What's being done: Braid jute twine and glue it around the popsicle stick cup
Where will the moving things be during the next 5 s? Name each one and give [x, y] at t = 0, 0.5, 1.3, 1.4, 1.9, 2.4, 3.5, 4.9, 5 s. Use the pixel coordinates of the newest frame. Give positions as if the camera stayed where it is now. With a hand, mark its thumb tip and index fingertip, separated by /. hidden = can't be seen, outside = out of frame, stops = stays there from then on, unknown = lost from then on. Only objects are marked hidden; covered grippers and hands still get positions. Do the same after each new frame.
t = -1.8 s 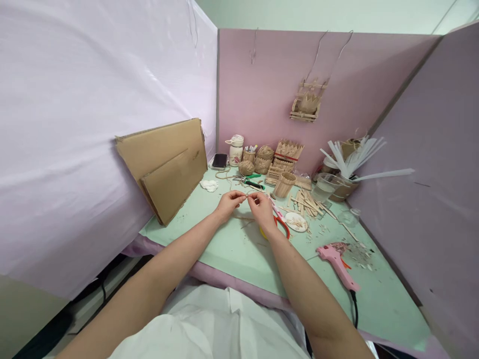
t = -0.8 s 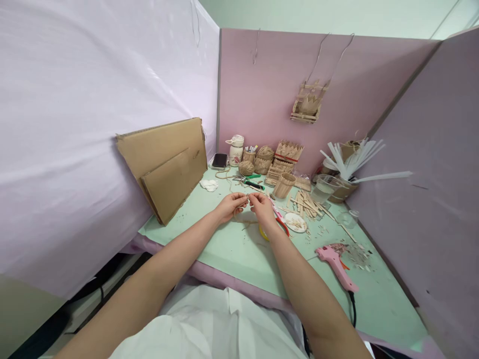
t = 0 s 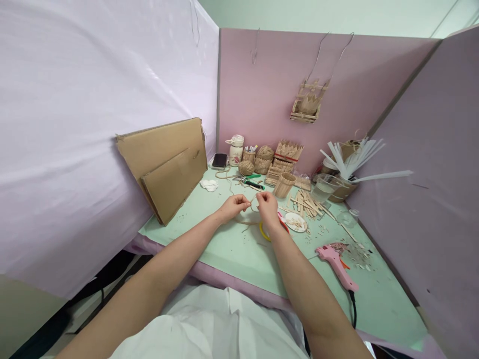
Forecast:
popsicle stick cup: [284, 185] [284, 185] [284, 185] [284, 185] [284, 185] [284, 185] [284, 185] [268, 167] [253, 169]
jute twine strands: [251, 203] [251, 200] [249, 195] [249, 194] [243, 198] [246, 196] [245, 198] [238, 202] [239, 204]
left hand: [253, 203]/[248, 206] [252, 202]/[250, 202] [247, 195]/[248, 197] [246, 194]/[247, 196] [248, 201]/[248, 205] [238, 197]/[240, 198] [248, 197]/[246, 196] [267, 170]/[263, 165] [253, 171]/[248, 165]
right hand: [256, 193]/[256, 197] [259, 188]/[259, 192] [257, 188]/[253, 196] [255, 190]/[253, 195] [246, 199]/[241, 196] [257, 193]/[255, 197] [246, 200]/[244, 201] [257, 201]/[254, 202] [257, 201]/[254, 203]

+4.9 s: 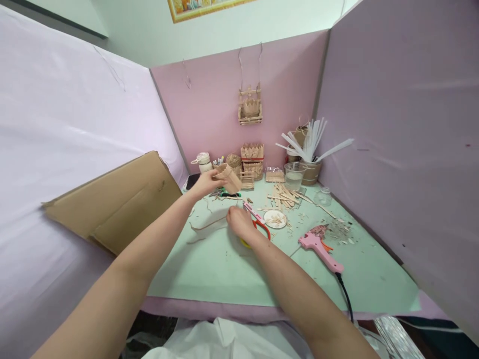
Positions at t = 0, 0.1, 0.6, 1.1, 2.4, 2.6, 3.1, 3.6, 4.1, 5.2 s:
popsicle stick cup: [228, 178] [213, 186] [215, 216] stops
jute twine strands: [213, 221] [214, 223] [229, 209] [229, 209] [226, 201] [230, 208] [228, 220] [224, 223] [221, 229] [214, 234]
left hand: [228, 183]/[225, 178] [212, 189]/[209, 183] [214, 222]/[211, 215] [210, 215]/[204, 198] [208, 201]/[211, 203] [205, 207]/[210, 209] [206, 219]/[208, 220] [205, 230]/[205, 238] [212, 235]/[211, 239] [212, 231]/[210, 236]
right hand: [231, 214]/[229, 216] [232, 214]/[230, 217] [235, 207]/[233, 211] [235, 207]/[232, 211] [240, 201]/[238, 203] [239, 207]/[238, 210] [234, 220]/[232, 224] [226, 225]/[227, 228] [224, 226]/[226, 231] [219, 229]/[220, 233]

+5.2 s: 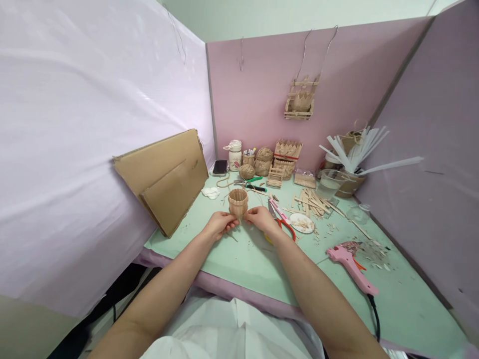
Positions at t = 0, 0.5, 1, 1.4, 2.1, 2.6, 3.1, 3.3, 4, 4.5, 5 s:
popsicle stick cup: [238, 204] [238, 204] [238, 204] [243, 194] [212, 171] [204, 187] stops
jute twine strands: [240, 219] [241, 220] [253, 205] [269, 194] [264, 190] [254, 195] [244, 205] [248, 204] [255, 205] [253, 205] [258, 207]
left hand: [239, 216]/[236, 221] [238, 217]/[236, 221] [233, 213]/[226, 192] [247, 207]/[239, 194] [221, 179]/[208, 173] [213, 195]/[200, 189] [219, 195]/[216, 185] [244, 205]/[253, 197] [256, 202]/[258, 205] [252, 203]/[254, 209] [259, 208]/[260, 208]
right hand: [245, 217]/[245, 220] [246, 218]/[246, 220] [260, 205]/[258, 206] [280, 188]/[280, 191] [274, 190]/[274, 193] [263, 195]/[263, 197] [253, 207]/[251, 207] [253, 208]/[251, 209] [265, 201]/[263, 194] [257, 202]/[256, 197] [260, 198]/[258, 200]

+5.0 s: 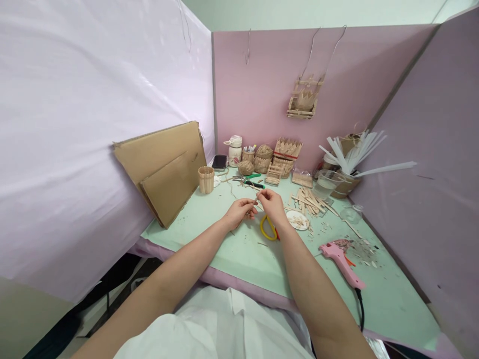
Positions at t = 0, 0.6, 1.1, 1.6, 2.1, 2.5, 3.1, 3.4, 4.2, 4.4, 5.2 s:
jute twine strands: [256, 202] [253, 199] [254, 200] [255, 202] [249, 198] [251, 199] [250, 199] [250, 198] [248, 198] stops
left hand: [257, 204]/[258, 204] [252, 201]/[253, 200] [250, 200]/[254, 198] [252, 202]/[256, 203] [247, 199]/[251, 198] [249, 201]/[252, 201] [250, 199]/[250, 201] [250, 199]/[250, 200] [247, 197]/[247, 199] stops
right hand: [259, 194]/[257, 196] [256, 196]/[256, 195] [260, 194]/[256, 190] [266, 191]/[263, 194] [252, 199]/[248, 193] [254, 196]/[252, 199] [252, 196]/[251, 199] [252, 197]/[251, 198] [251, 197]/[249, 199] stops

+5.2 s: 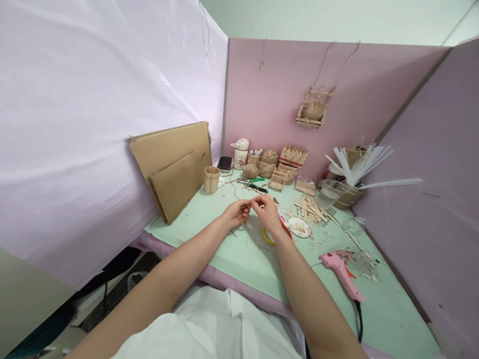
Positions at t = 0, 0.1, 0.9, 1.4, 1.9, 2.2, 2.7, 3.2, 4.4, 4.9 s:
jute twine strands: [251, 202] [250, 203] [256, 203] [260, 205] [259, 205] [260, 205] [263, 207] [252, 200] stops
left hand: [253, 201]/[250, 204] [252, 200]/[250, 203] [258, 204]/[255, 205] [261, 207]/[259, 207] [260, 206]/[260, 205] [260, 208]/[261, 207] [262, 208]/[262, 208] [253, 202]/[254, 201] [257, 203]/[257, 205] [255, 200]/[253, 202]
right hand: [254, 202]/[252, 203] [253, 201]/[251, 203] [258, 198]/[257, 201] [269, 192]/[268, 196] [260, 195]/[258, 205] [258, 200]/[258, 202] [270, 194]/[269, 199] [256, 201]/[252, 200] [257, 198]/[257, 202] [256, 197]/[255, 202]

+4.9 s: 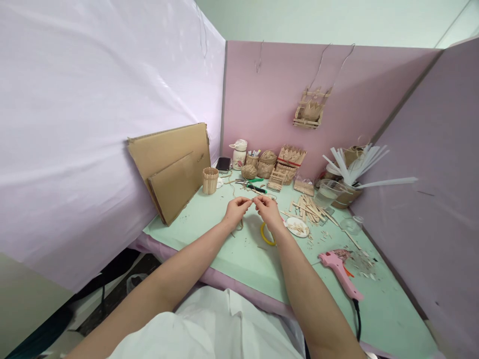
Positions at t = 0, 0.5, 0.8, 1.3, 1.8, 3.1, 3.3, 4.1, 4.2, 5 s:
left hand: [254, 200]/[252, 203] [255, 202]/[253, 203] [254, 201]/[252, 202] [253, 201]/[251, 201] [253, 201]/[252, 202] [257, 204]/[254, 205] [261, 209]/[257, 209] [257, 205]/[256, 203] stops
right hand: [254, 198]/[253, 202] [256, 198]/[254, 202] [255, 199]/[255, 200] [254, 199]/[252, 201] [254, 198]/[252, 200] [255, 198]/[255, 201] [267, 194]/[265, 198] [260, 193]/[257, 202] [257, 196]/[256, 202] [268, 194]/[267, 200]

